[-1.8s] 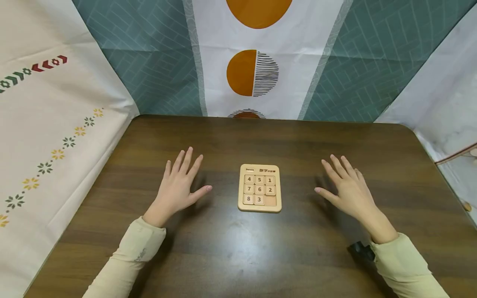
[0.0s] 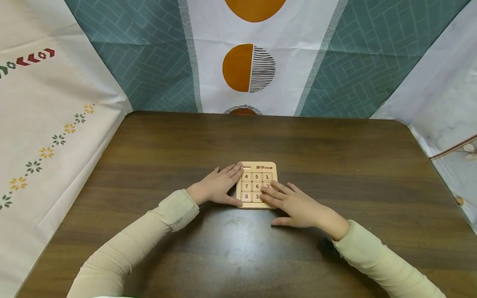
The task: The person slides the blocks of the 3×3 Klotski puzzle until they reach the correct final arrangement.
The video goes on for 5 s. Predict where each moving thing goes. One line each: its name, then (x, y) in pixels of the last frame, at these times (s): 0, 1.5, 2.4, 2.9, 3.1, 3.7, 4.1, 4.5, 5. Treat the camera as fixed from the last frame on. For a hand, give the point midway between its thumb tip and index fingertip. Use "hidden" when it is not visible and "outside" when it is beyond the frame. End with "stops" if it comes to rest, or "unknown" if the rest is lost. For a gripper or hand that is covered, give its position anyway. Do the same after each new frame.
wooden number 3 tile: (257, 197) (268, 197) stops
wooden number 5 tile: (257, 176) (257, 176) (257, 176) (257, 176) (257, 177) (256, 183) (257, 185) stops
wooden number 6 tile: (257, 186) (257, 186) (257, 193) stops
right hand: (263, 209) (258, 200) unknown

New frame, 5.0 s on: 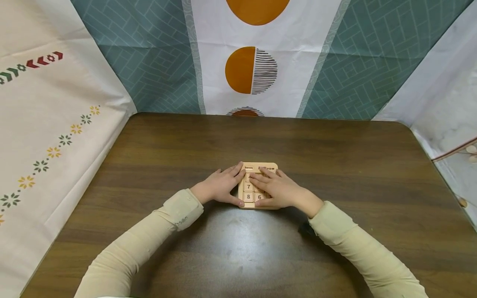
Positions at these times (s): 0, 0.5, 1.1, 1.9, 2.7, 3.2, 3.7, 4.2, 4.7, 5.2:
wooden number 4 tile: (249, 177) (253, 177) (259, 177) stops
wooden number 5 tile: (259, 187) (259, 187) (259, 187) (259, 187) (259, 187) (259, 187) (259, 187) (259, 187) (259, 187) (259, 197)
wooden number 6 tile: (259, 197) (259, 197) (259, 197) (259, 197) hidden hidden (259, 197) (253, 198) (248, 197) (248, 197)
wooden number 7 tile: (248, 187) (248, 187) (248, 187) (248, 187) (248, 186) (248, 178) stops
wooden number 8 tile: (248, 197) (248, 197) (248, 197) (248, 197) (248, 196) (249, 188) stops

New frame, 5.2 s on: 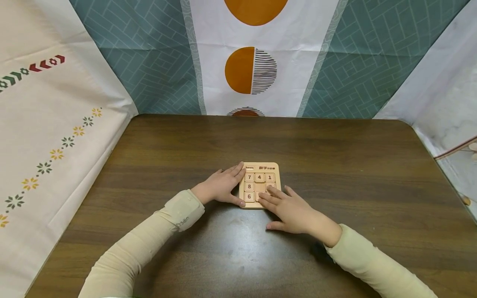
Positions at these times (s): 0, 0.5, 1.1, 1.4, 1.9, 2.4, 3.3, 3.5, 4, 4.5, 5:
wooden number 1 tile: (270, 177) (270, 177) (270, 177) (270, 177) (270, 177) (266, 177) (260, 177) stops
wooden number 4 tile: (259, 177) (259, 177) (260, 179) (260, 182) (260, 187) stops
right hand: (259, 214) (259, 204) (256, 194) unknown

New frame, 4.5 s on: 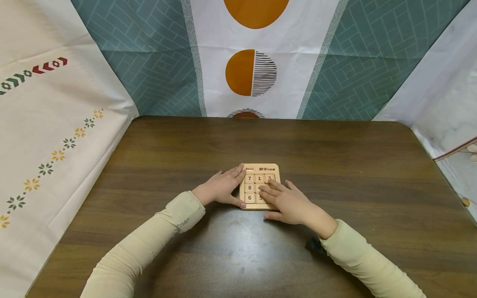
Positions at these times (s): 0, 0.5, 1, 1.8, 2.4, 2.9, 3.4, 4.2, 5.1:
wooden number 4 tile: (260, 188) (261, 188) (266, 188) (270, 188) stops
wooden number 7 tile: (250, 178) (250, 178) (250, 178) (250, 178) (250, 178) (250, 178) (250, 178) (250, 180) (250, 188)
wooden number 8 tile: (250, 188) (250, 188) (250, 188) (250, 188) (250, 188) (258, 188) (261, 188) hidden hidden

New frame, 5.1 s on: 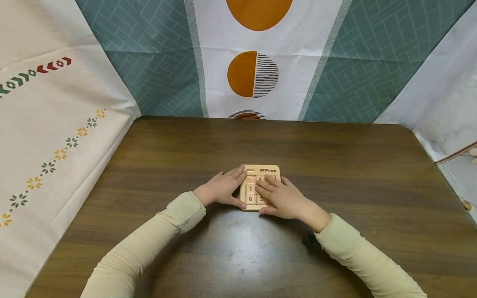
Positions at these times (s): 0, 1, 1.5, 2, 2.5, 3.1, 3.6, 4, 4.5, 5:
wooden number 1 tile: (260, 180) (251, 179) stops
wooden number 2 tile: hidden hidden hidden (270, 180) (262, 179) stops
wooden number 4 tile: (271, 189) (271, 189) (271, 189) (271, 189) (271, 189) (271, 189) (271, 183) stops

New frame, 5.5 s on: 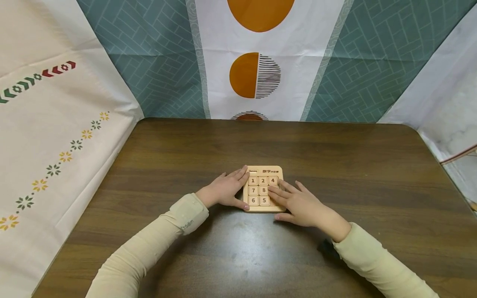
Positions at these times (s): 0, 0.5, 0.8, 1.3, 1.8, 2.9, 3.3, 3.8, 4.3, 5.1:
wooden number 2 tile: (263, 180) (263, 180) (263, 180) (263, 180) (263, 180) (263, 180) (263, 180) (264, 189) stops
wooden number 5 tile: (265, 200) (267, 201) (273, 201) stops
wooden number 8 tile: (264, 190) (264, 190) (264, 190) (264, 190) (264, 191) (264, 200) stops
right hand: (268, 205) (268, 214) (274, 215) (275, 212) (264, 204) (263, 213) (261, 203) (262, 206) (269, 199) (263, 197)

